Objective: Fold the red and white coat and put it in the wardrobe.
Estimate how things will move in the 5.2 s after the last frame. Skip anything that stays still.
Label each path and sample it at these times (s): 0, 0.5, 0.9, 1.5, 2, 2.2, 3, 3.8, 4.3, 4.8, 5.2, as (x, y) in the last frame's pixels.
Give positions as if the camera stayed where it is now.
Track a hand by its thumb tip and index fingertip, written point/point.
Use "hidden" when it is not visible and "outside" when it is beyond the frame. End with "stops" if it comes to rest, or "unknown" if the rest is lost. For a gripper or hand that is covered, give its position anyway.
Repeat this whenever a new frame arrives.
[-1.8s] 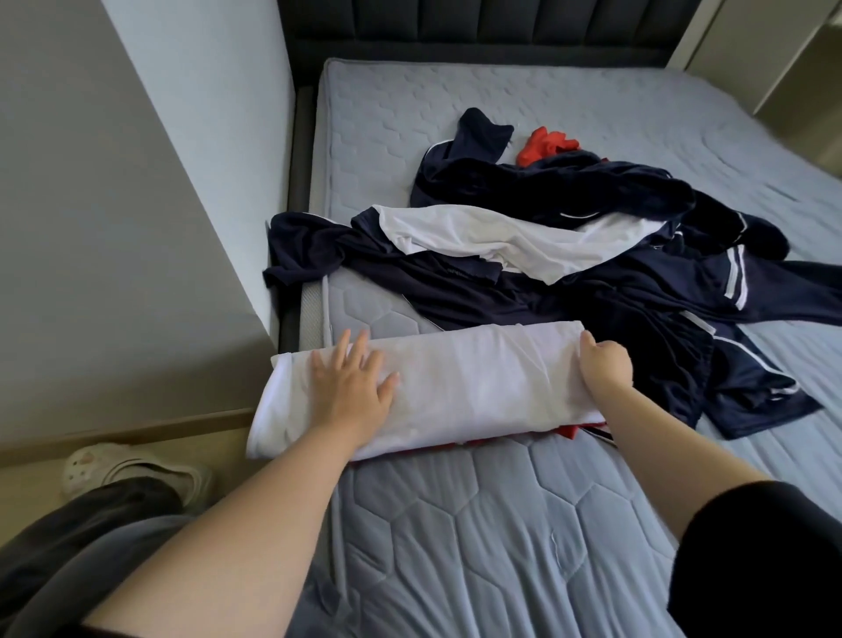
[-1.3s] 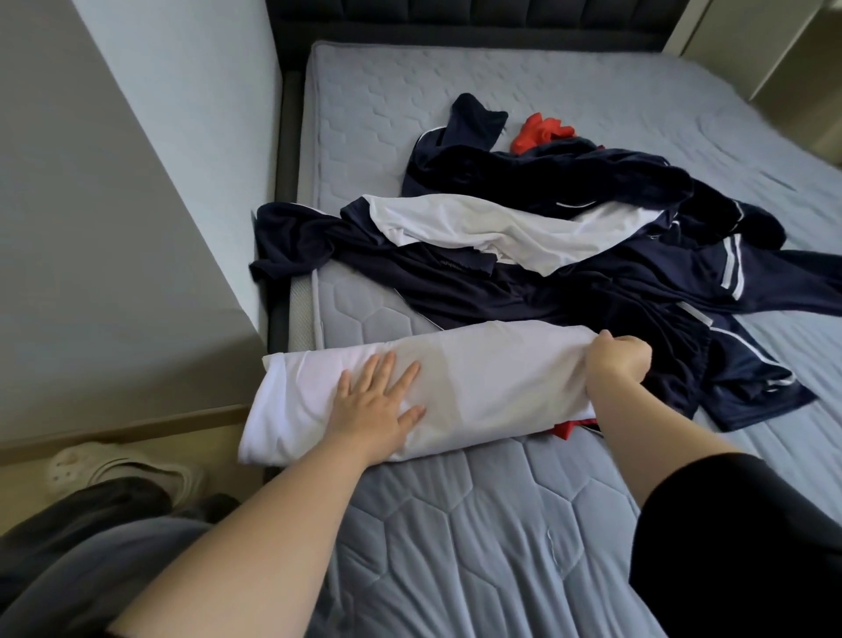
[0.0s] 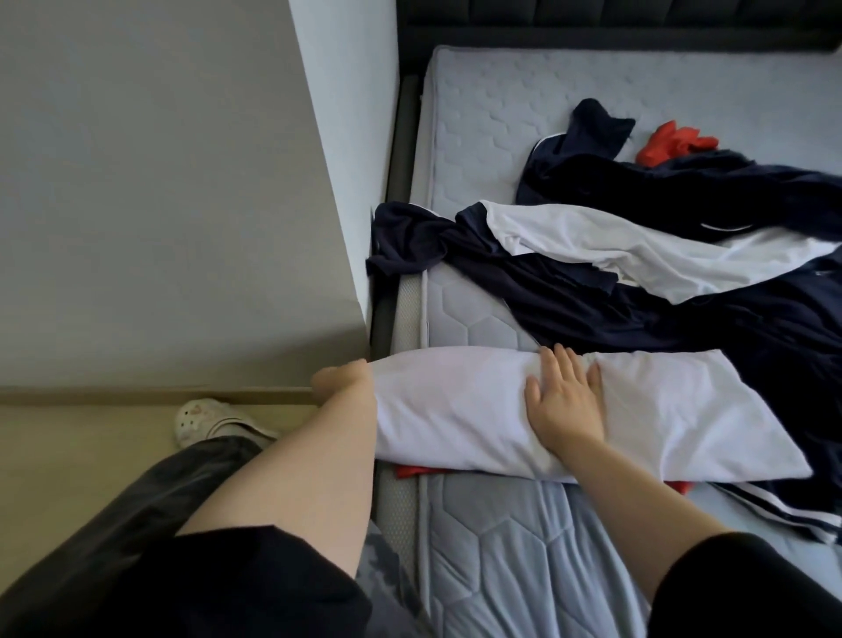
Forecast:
white coat with red hem: (533, 413) (541, 411) (531, 425) (554, 382) (549, 417) (552, 420) (542, 419) (547, 423) (503, 416) (526, 401) (527, 404)
left hand: (360, 366)/(350, 373) (483, 393)/(481, 340) (475, 413)/(466, 377) (440, 348)/(455, 338) (444, 441)/(468, 397) (461, 380)/(444, 389) (397, 339)/(387, 358) (424, 388)/(399, 390) (434, 321)/(435, 328) (516, 365)/(532, 345) (492, 370)/(472, 328)
right hand: (533, 378)/(548, 346) (533, 378)/(544, 344) (565, 400)/(574, 363) (641, 367)/(644, 351) (625, 469)/(607, 449) (614, 460)/(619, 455) (697, 377)/(698, 401) (532, 378)/(542, 353) (490, 352)/(459, 356) (591, 351)/(560, 345) (615, 330)/(575, 379)

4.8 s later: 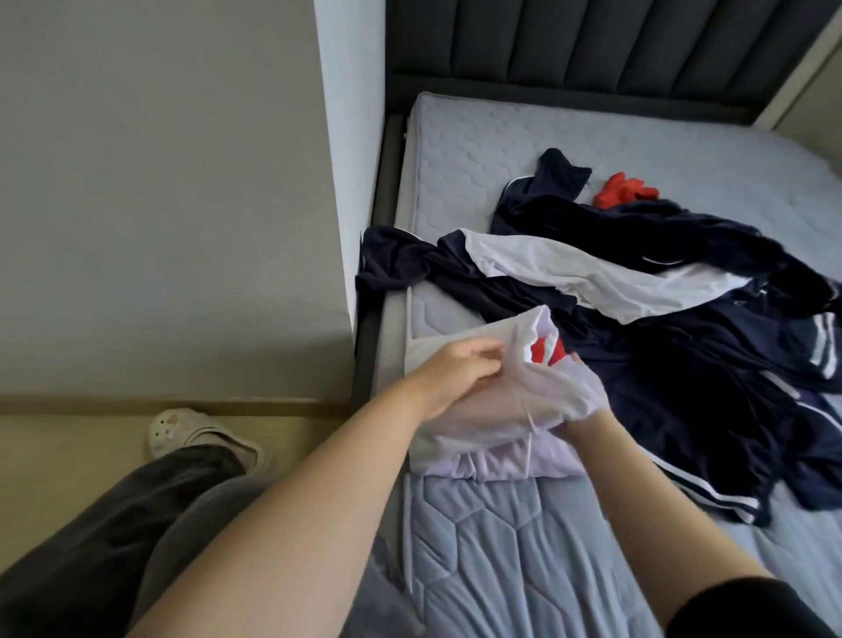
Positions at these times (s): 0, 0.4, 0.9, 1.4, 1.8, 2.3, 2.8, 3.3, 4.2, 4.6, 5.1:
white coat with red hem: (500, 401) (500, 405) (516, 407) (516, 423) (512, 420) (512, 418) (512, 424) (513, 422) (513, 424) (510, 418) (480, 359)
left hand: (492, 367)/(505, 351) (470, 374)/(453, 338) (500, 389)/(491, 345) (511, 428)/(504, 379) (495, 413)/(487, 371) (514, 426)/(505, 378) (500, 418)/(497, 377) (502, 423)/(500, 384) (503, 425)/(500, 382) (498, 419)/(497, 375) (443, 365)/(423, 303)
right hand: (554, 360)/(529, 355) (574, 341)/(541, 383) (575, 400)/(568, 385) (578, 407)/(589, 422) (574, 390)/(576, 431) (591, 401)/(592, 380) (555, 402)/(560, 387) (584, 361)/(581, 378) (562, 394)/(579, 419) (561, 378)/(560, 409) (486, 282)/(497, 329)

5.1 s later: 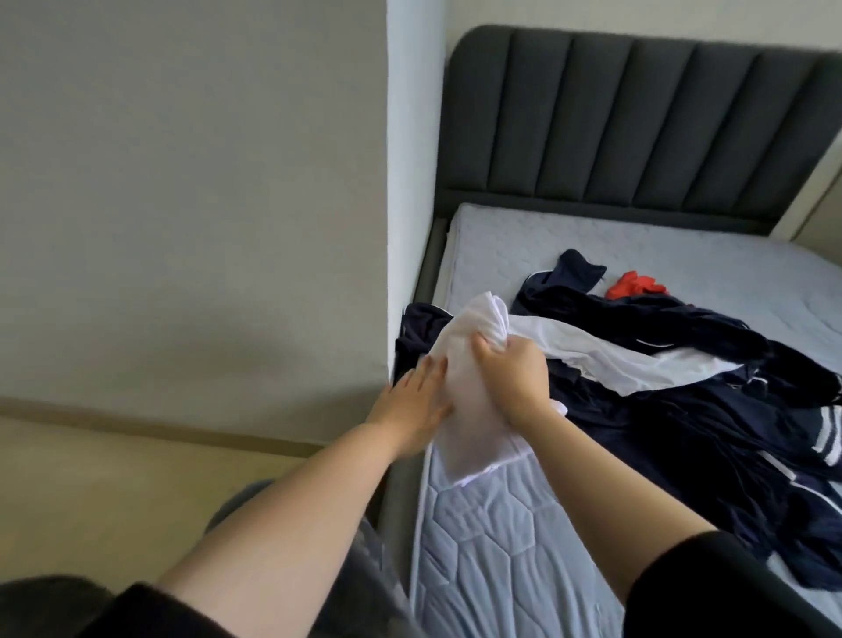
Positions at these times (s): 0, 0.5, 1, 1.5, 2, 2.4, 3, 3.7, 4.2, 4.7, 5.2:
white coat with red hem: (476, 392) (234, 333) outside hidden hidden hidden hidden hidden hidden hidden hidden
left hand: (450, 397)/(439, 352) (214, 348)/(198, 312) outside unknown
right hand: (479, 334)/(487, 369) (222, 284)/(238, 311) outside unknown

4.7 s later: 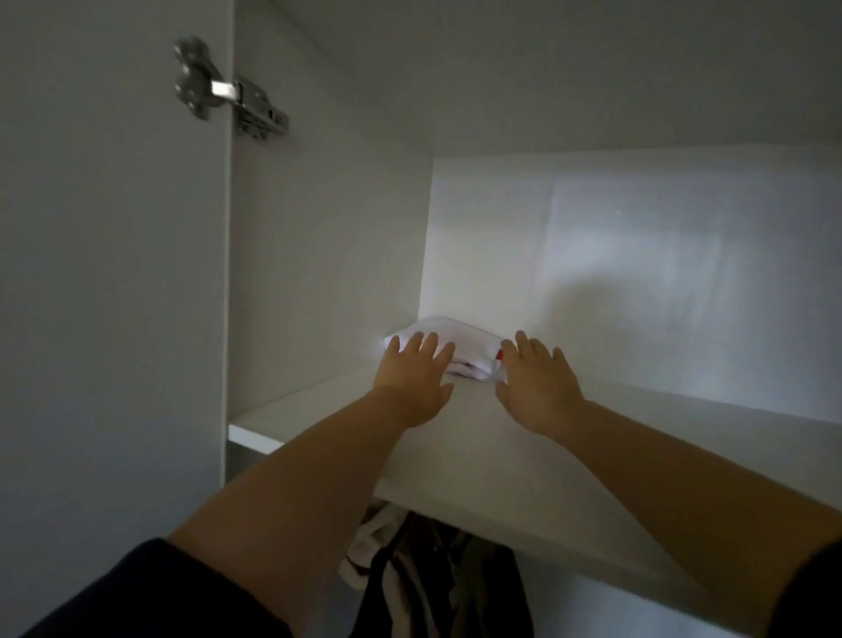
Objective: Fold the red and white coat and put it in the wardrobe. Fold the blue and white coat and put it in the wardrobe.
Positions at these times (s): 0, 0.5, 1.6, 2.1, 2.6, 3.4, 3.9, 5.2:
left hand: (451, 378)/(449, 334) outside/(624, 544) unknown
right hand: (498, 377)/(504, 339) outside/(774, 567) unknown

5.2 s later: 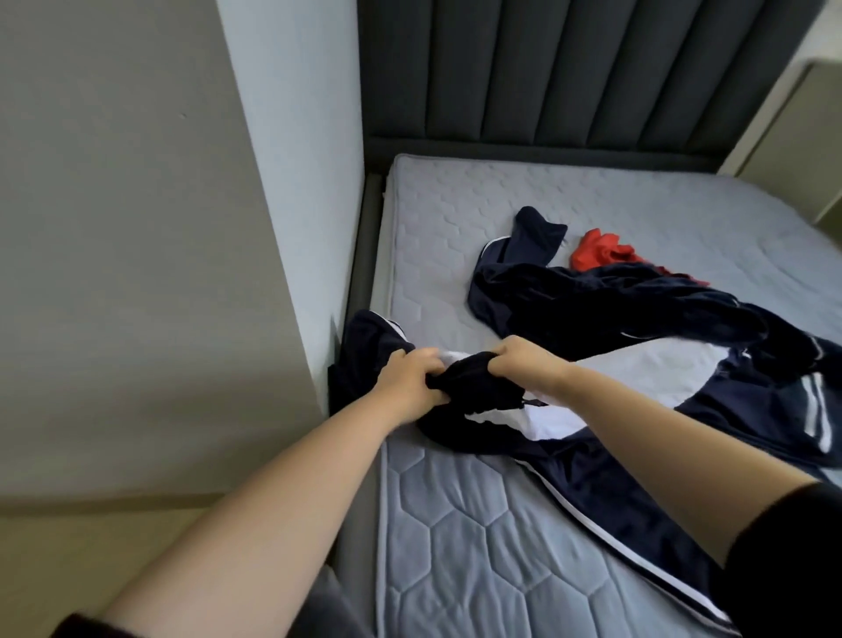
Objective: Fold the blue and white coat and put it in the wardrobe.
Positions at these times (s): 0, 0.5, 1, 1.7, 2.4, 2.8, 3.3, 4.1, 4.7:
navy and white zip coat: (546, 405) (585, 475) (524, 435) (386, 455) (345, 533) (291, 530) (267, 510) outside outside
left hand: (446, 399)/(443, 389) (421, 331)/(437, 339) (440, 326)/(427, 262) (227, 256)/(242, 272) (291, 387)/(235, 288) (272, 325)/(275, 337) (224, 359)/(226, 348) outside unknown
right hand: (499, 375)/(499, 385) (492, 405)/(488, 362) (501, 208)/(482, 202) (397, 360)/(398, 336) (392, 292)/(382, 312) (293, 276)/(295, 298) (396, 278)/(372, 279) outside unknown

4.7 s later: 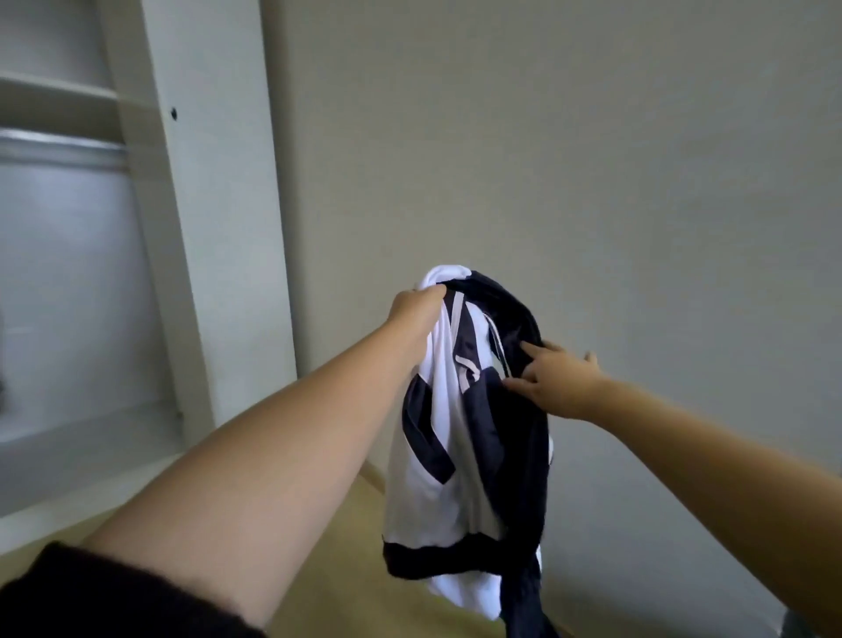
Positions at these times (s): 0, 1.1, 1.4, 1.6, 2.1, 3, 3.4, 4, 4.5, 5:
navy and white zip coat: (467, 447) (492, 487) (539, 446) (563, 438) (595, 476) (678, 476) (650, 486) (578, 507) (619, 463) (647, 520)
left hand: (440, 291)/(436, 298) (476, 307)/(489, 305) (501, 268)/(517, 313) (535, 325)/(533, 333) (545, 259)/(534, 284) (634, 470)/(638, 436) (620, 328)/(627, 341) (587, 322)/(591, 338) (529, 329)/(546, 290) (566, 369)/(572, 355)
right hand: (505, 381)/(513, 389) (524, 402)/(520, 404) (561, 262)/(571, 277) (583, 229)/(591, 253) (658, 320)/(652, 320) (723, 284)/(701, 276) (742, 308)/(696, 352) (635, 456)/(630, 448) (739, 309)/(713, 304) (711, 329)/(768, 352)

